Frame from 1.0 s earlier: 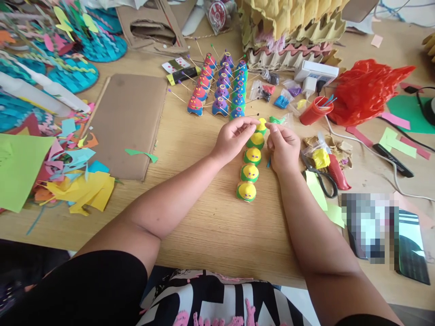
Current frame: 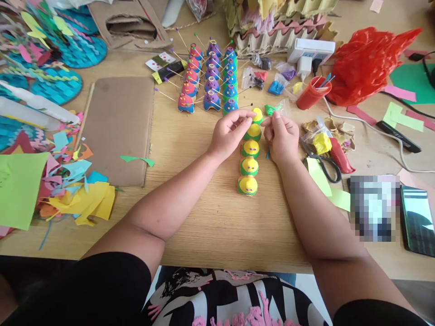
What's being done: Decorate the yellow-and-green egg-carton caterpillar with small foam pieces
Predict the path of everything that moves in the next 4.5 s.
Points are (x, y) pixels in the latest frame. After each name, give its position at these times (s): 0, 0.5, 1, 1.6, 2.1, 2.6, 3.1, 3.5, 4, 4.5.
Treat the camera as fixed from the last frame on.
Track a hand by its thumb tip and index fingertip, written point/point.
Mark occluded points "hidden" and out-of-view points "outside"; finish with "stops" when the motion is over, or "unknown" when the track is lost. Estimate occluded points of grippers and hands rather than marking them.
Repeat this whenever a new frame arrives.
left hand: (254, 119)/(257, 117) (254, 121)/(258, 118) (264, 125)/(264, 122) (258, 118)/(256, 119) (253, 114)/(256, 115) (256, 115)/(258, 118) (257, 112)/(255, 124) (260, 116)/(258, 123) (262, 117)/(259, 124) (261, 118)/(259, 120)
right hand: (279, 109)/(261, 125) (276, 110)/(259, 123) (268, 116)/(260, 138) (260, 120)/(258, 123) (264, 118)/(262, 125) (268, 111)/(269, 121) (254, 155)/(259, 158) (250, 154)/(256, 159) stops

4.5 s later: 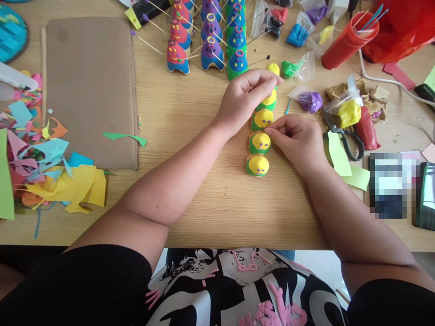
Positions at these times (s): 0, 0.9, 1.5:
left hand: (284, 74)/(278, 80) (289, 67)/(278, 83) (275, 78)/(282, 86)

